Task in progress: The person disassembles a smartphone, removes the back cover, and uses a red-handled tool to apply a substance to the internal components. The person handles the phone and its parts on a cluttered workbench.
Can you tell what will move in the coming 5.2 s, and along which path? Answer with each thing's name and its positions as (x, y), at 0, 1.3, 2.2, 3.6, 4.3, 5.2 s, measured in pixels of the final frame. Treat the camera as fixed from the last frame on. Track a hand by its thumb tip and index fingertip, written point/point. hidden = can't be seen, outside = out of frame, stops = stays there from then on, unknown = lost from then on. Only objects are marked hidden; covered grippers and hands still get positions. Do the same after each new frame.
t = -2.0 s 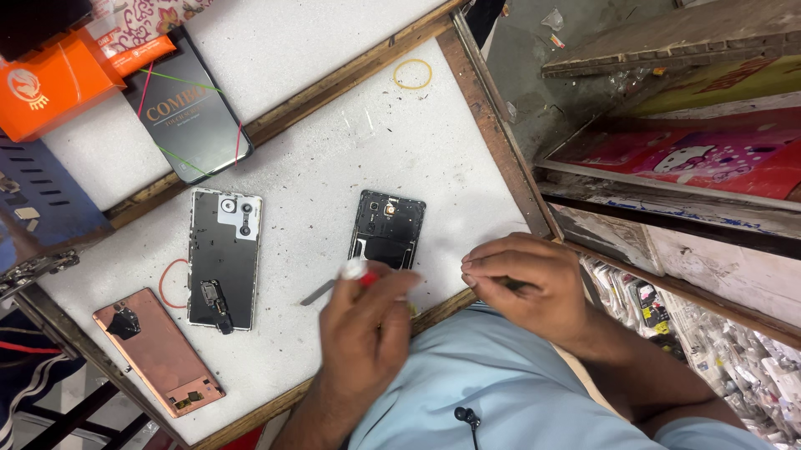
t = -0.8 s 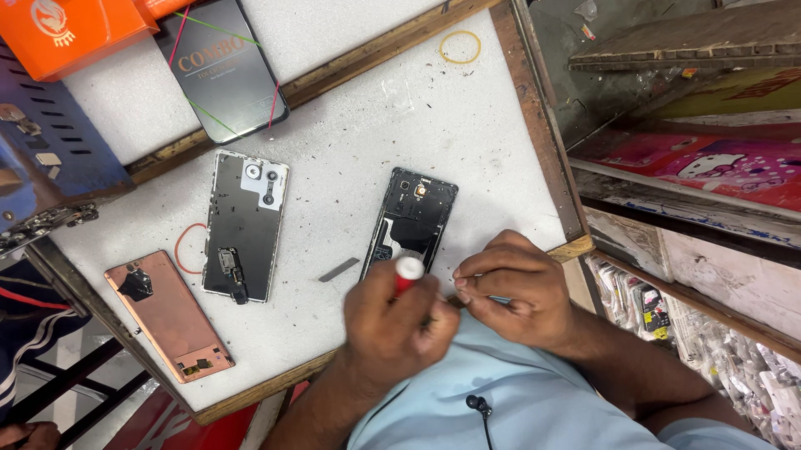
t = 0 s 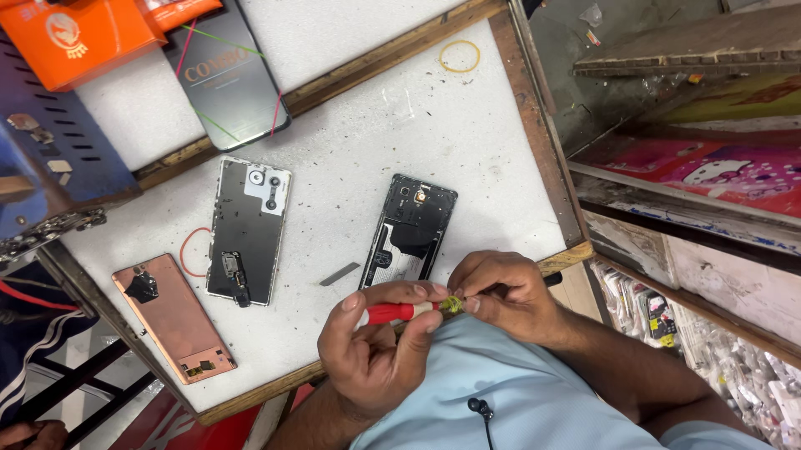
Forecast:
red-handled precision screwdriver: (407, 311) (438, 193) (466, 197) (477, 207) (261, 177) (357, 223)
left hand: (432, 317)/(358, 295) (455, 189)/(438, 171) (463, 215)/(495, 193) (484, 225)/(519, 202) (283, 176)/(217, 148) (377, 223)/(322, 190)
right hand: (469, 303)/(465, 298) (477, 247)/(474, 223) (460, 255)/(457, 231) (461, 254)/(460, 229) (483, 243)/(473, 229) (450, 262)/(434, 236)

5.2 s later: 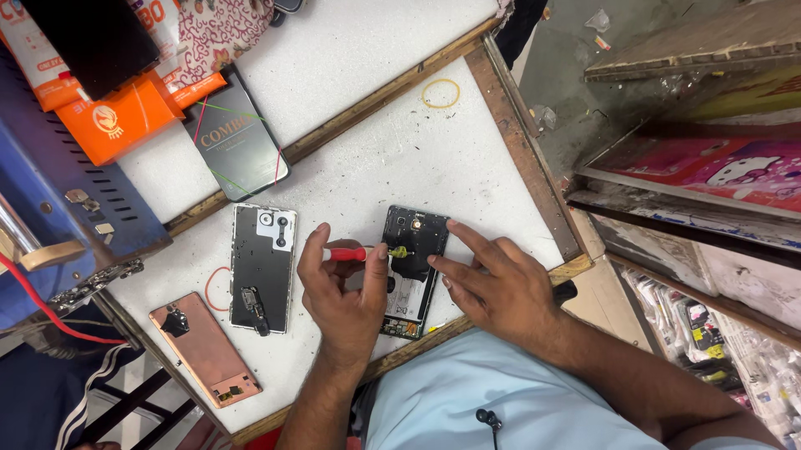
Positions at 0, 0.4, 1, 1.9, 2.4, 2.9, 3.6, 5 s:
red-handled precision screwdriver: (360, 254) (383, 262) (418, 271) (431, 277) (434, 277) (433, 267) (218, 290) (351, 209)
left hand: (380, 252)/(327, 226) (404, 255)/(369, 249) (426, 287)/(445, 271) (435, 289)/(457, 270) (437, 291)/(459, 273) (434, 282)/(458, 265) (236, 278)/(166, 279) (372, 201)/(309, 168)
right hand: (453, 285)/(434, 261) (453, 287)/(433, 263) (450, 290)/(440, 265) (452, 299)/(444, 277) (456, 297)/(448, 273) (459, 290)/(449, 273) (456, 283)/(441, 269) (458, 281)/(446, 259)

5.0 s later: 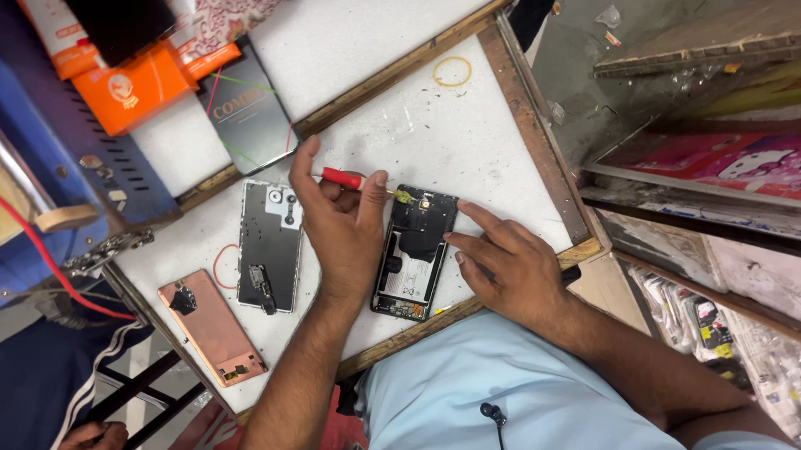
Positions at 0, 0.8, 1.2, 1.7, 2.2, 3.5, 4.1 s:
red-handled precision screwdriver: (357, 183) (358, 180) (359, 180) (387, 200) (418, 209) hidden hidden
left hand: (379, 175)/(316, 140) (381, 175)/(319, 140) (381, 178)/(318, 143) (418, 192)/(373, 172) (432, 222)/(446, 205) (424, 205)/(448, 178) (439, 215)/(456, 192)
right hand: (463, 261)/(452, 238) (465, 265)/(454, 242) (466, 265)/(455, 244) (466, 264)/(453, 243) (466, 261)/(454, 240) (649, 429)/(648, 413) (596, 364)/(606, 348)

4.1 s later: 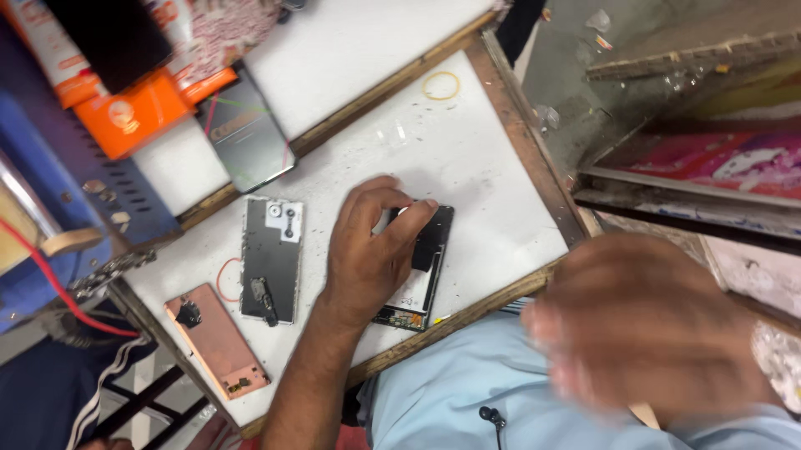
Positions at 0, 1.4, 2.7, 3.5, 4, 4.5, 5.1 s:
red-handled precision screwdriver: hidden (270, 278) (379, 302) (358, 241) (378, 244) hidden hidden
left hand: (424, 224)/(436, 201) (284, 277)/(212, 270) (395, 302)/(336, 293) (375, 236)/(337, 232) (391, 248)/(392, 240) (385, 239)/(402, 210) (387, 228)/(381, 199)
right hand: (568, 368)/(577, 351) (453, 230)/(452, 220) (434, 285)/(433, 271) (468, 240)/(455, 216) (466, 234)/(453, 213) (505, 201)/(489, 194) (498, 204)/(483, 198)

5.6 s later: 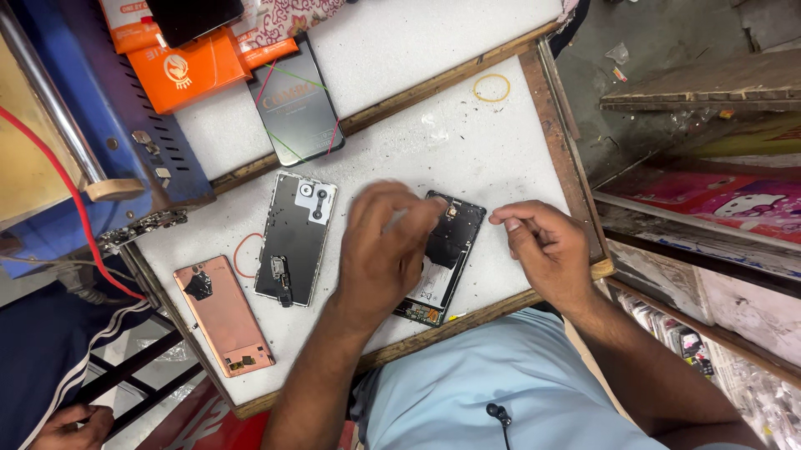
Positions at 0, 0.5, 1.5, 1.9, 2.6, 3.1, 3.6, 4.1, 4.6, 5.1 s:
red-handled precision screwdriver: hidden hidden hidden hidden (217, 246) (299, 241) (422, 209) (428, 211) (430, 211) (467, 229)
left hand: (431, 220)/(441, 199) (436, 226)/(456, 203) (431, 218)/(436, 206) (423, 242)/(454, 221) (236, 239)/(168, 234) (322, 235)/(252, 210) (446, 210)/(393, 166) (448, 212)/(405, 174) (447, 214)/(404, 180) (485, 233)/(484, 227)

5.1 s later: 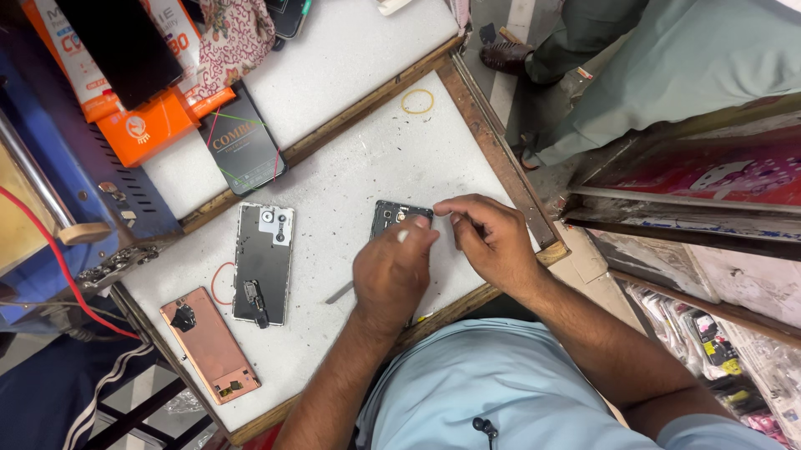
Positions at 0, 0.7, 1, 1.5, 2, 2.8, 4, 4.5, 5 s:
red-handled precision screwdriver: (412, 230) (403, 231) (402, 232) (433, 239) (418, 228) hidden hidden hidden (223, 330)
left hand: (435, 233)/(421, 225) (422, 231)/(389, 214) (423, 231)/(390, 216) (438, 242)/(452, 239) (428, 229)/(417, 209) (437, 247)/(471, 227) (430, 229)/(459, 207) (428, 255)/(453, 236) (246, 333)/(173, 323)
right hand: (457, 219)/(438, 207) (447, 226)/(436, 212) (446, 224)/(434, 210) (453, 221)/(435, 205) (459, 215)/(440, 196) (455, 226)/(441, 199) (446, 201)/(430, 181) (448, 223)/(437, 206) (445, 225)/(433, 204)

